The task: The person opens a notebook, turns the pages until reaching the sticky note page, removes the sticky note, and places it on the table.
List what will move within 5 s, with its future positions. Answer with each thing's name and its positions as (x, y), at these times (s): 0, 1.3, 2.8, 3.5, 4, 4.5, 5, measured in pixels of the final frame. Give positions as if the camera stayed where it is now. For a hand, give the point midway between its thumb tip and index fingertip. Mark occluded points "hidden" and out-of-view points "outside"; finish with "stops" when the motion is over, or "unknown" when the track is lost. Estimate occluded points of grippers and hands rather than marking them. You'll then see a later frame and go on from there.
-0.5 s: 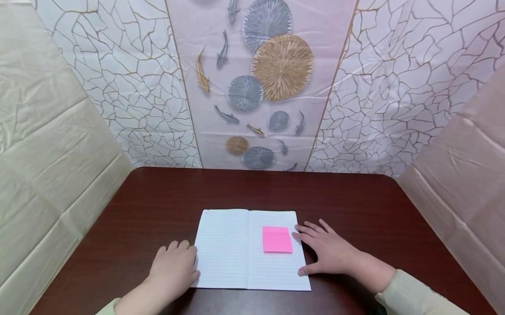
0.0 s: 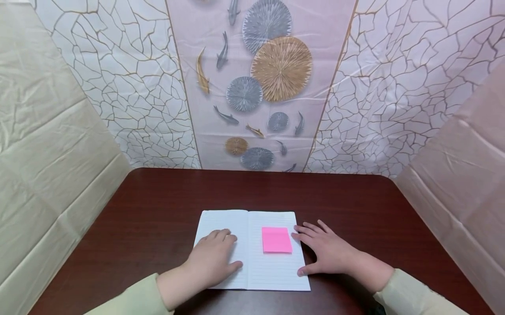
pink sticky note: (276, 241) (276, 241) (272, 238) (274, 233) (281, 224) (294, 215) (311, 220)

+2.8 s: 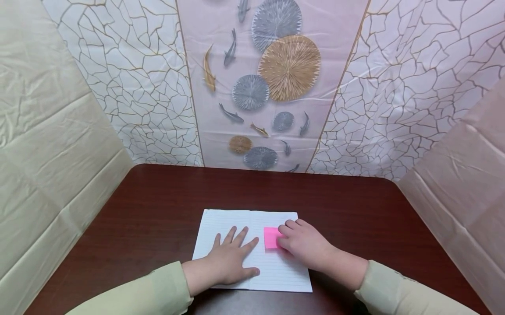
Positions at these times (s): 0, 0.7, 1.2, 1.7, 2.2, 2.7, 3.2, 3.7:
pink sticky note: (275, 238) (277, 233) (285, 225) (298, 216) (315, 221) (325, 227) (326, 230) (325, 238)
right hand: (288, 243) (286, 238) (297, 228) (310, 216) (327, 222) (336, 227) (335, 235) (328, 237)

